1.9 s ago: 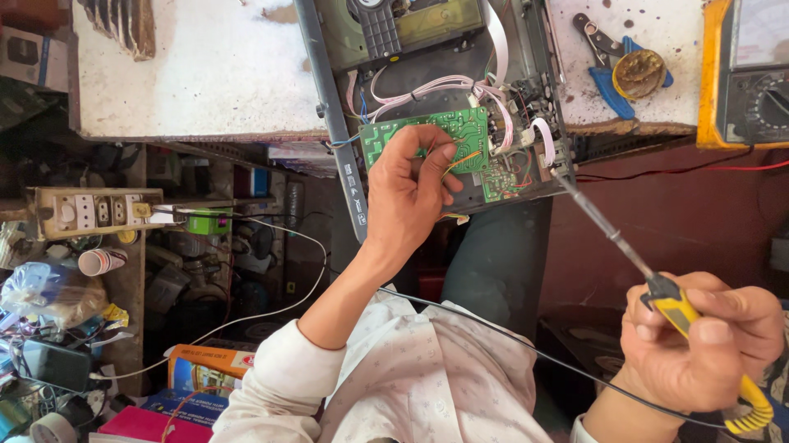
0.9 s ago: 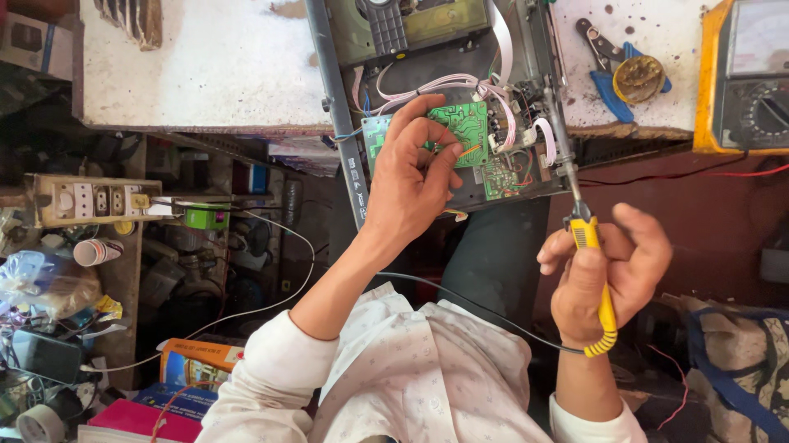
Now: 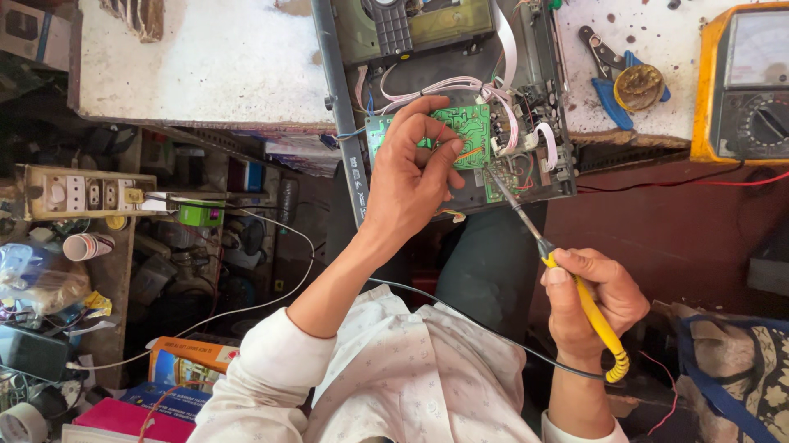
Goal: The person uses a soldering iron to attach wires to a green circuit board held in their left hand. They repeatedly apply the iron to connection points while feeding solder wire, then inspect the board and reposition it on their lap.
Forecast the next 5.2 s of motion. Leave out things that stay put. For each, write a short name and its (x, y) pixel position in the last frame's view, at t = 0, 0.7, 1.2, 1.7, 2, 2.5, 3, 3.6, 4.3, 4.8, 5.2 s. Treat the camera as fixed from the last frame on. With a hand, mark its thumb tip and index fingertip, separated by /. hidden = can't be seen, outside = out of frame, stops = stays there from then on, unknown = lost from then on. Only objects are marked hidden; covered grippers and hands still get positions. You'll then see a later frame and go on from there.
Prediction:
yellow-handled soldering iron: (551, 258) (553, 256) (565, 253) (574, 250) (583, 250) (564, 243) (557, 239) (556, 238) (558, 238) (554, 240) (550, 239)
right hand: (558, 268)/(566, 258) (559, 264)/(567, 254) (573, 260)/(579, 257) (590, 260)/(594, 255) (600, 261)/(606, 249) (574, 254)/(579, 246) (564, 250)/(572, 238) (566, 250)/(572, 238) (566, 249)/(572, 238) (563, 250)/(570, 240) (561, 248)/(564, 239)

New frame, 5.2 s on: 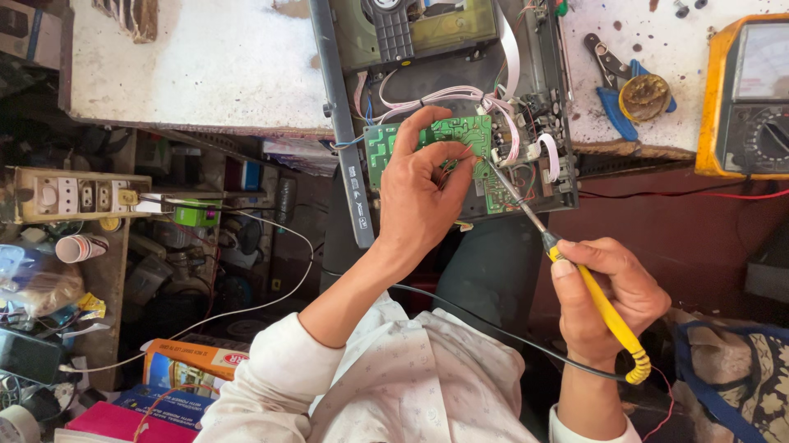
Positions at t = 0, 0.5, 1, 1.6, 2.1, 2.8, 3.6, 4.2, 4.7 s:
yellow-handled soldering iron: (555, 251) (558, 249) (554, 250) (558, 251) (560, 250) (560, 249) (567, 253) (580, 261) (594, 273)
right hand: (566, 260)/(570, 251) (568, 257)/(572, 249) (566, 255)/(570, 250) (570, 258)/(574, 249) (571, 256)/(574, 249) (572, 256)/(574, 249) (578, 261)/(582, 255) (591, 269)/(596, 263) (611, 281)/(611, 278)

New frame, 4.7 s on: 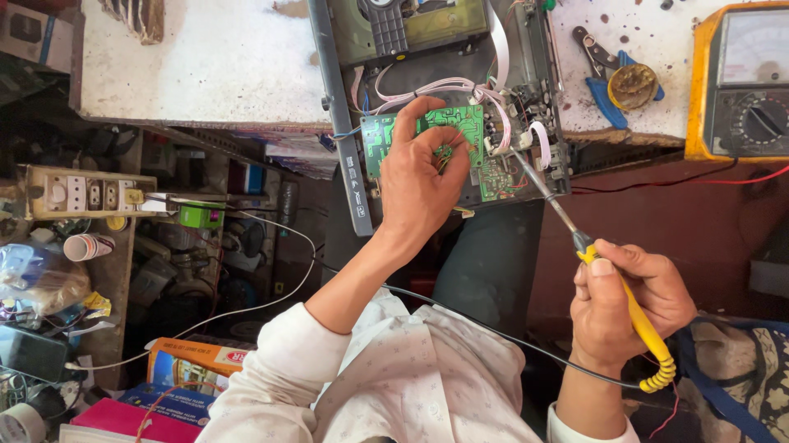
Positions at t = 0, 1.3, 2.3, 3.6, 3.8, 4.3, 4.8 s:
yellow-handled soldering iron: (588, 253) (580, 251) (578, 249) (577, 251) (577, 252) (570, 248) (571, 245)
right hand: (604, 261)/(604, 257) (592, 259)/(596, 256) (591, 256)/(593, 255) (590, 259)/(594, 256) (590, 260)/(594, 257) (582, 255)/(586, 253) (582, 251)/(585, 250)

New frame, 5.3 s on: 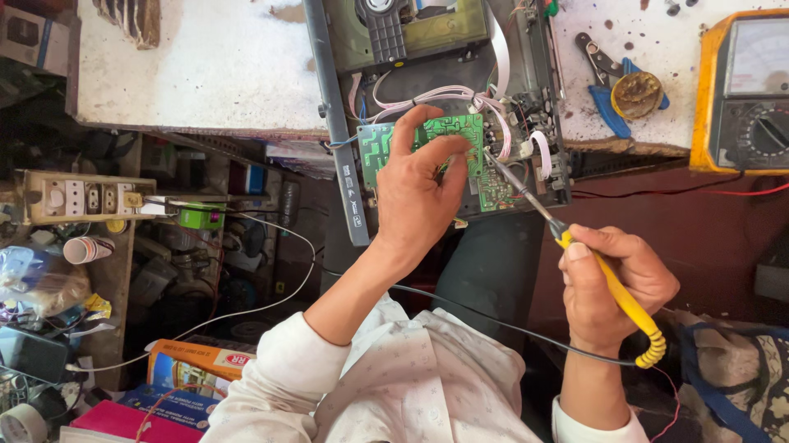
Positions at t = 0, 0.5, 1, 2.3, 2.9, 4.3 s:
yellow-handled soldering iron: (565, 237) (556, 233) (552, 237) (549, 240) (550, 241) (507, 257)
right hand: (578, 247)/(580, 239) (569, 239)/(570, 231) (564, 244)/(566, 237) (560, 246)/(561, 239) (561, 247)/(562, 240) (508, 262)/(520, 255)

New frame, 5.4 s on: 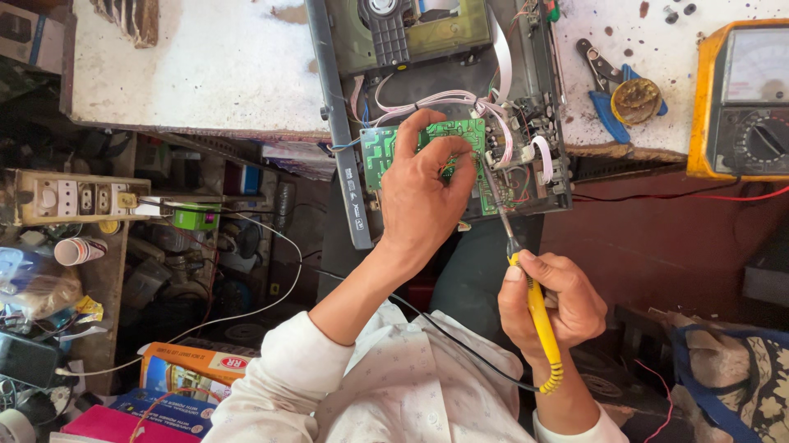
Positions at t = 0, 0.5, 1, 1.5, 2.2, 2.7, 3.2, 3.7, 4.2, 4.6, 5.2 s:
yellow-handled soldering iron: (517, 257) (514, 258) (524, 260) (539, 267) (556, 275) (545, 271) (529, 260) (525, 261) (525, 260) (528, 261) (546, 269)
right hand: (519, 261)/(526, 255) (516, 263)/(525, 256) (529, 265)/(538, 258) (541, 273)/(552, 266) (558, 282)/(570, 272) (546, 277)/(555, 267) (528, 264)/(535, 253) (516, 268)/(523, 257) (515, 268)/(523, 257) (522, 267)/(529, 256) (544, 274)/(556, 262)

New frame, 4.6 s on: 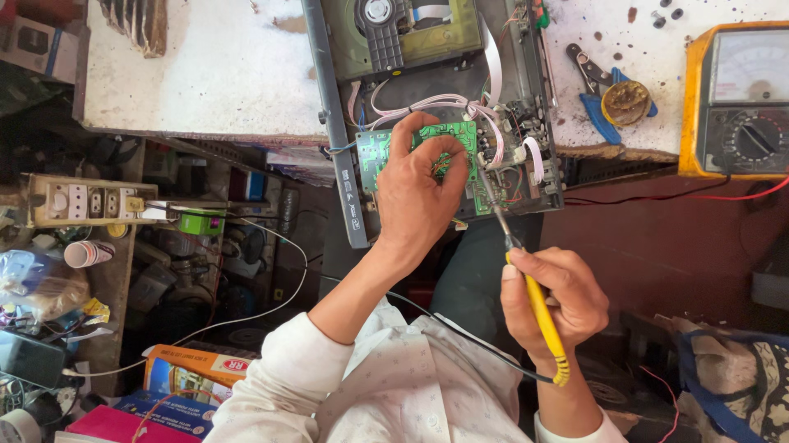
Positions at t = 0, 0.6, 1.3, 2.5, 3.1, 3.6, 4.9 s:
yellow-handled soldering iron: (514, 255) (532, 261) (585, 279) (250, 205) (183, 80) (155, 104) (155, 104)
open DVD player with green circuit board: (432, 100) (432, 100) (432, 100) (432, 100) (432, 100) (432, 100) (409, 252)
orange and yellow wire bundle with connector: (441, 166) (441, 166) (442, 172) (439, 187) stops
left hand: (461, 158)/(455, 149) (460, 159)/(454, 151) (462, 167)/(457, 158) (277, 283)/(285, 261) (137, 136)/(111, 115) (288, 152)/(285, 128) (442, 355)/(438, 334)
right hand: (513, 264)/(519, 252) (535, 271)/(546, 258) (580, 315)/(599, 305) (307, 321)/(321, 268) (506, 217)/(513, 214) (519, 204)/(544, 186) (532, 230)/(524, 201)

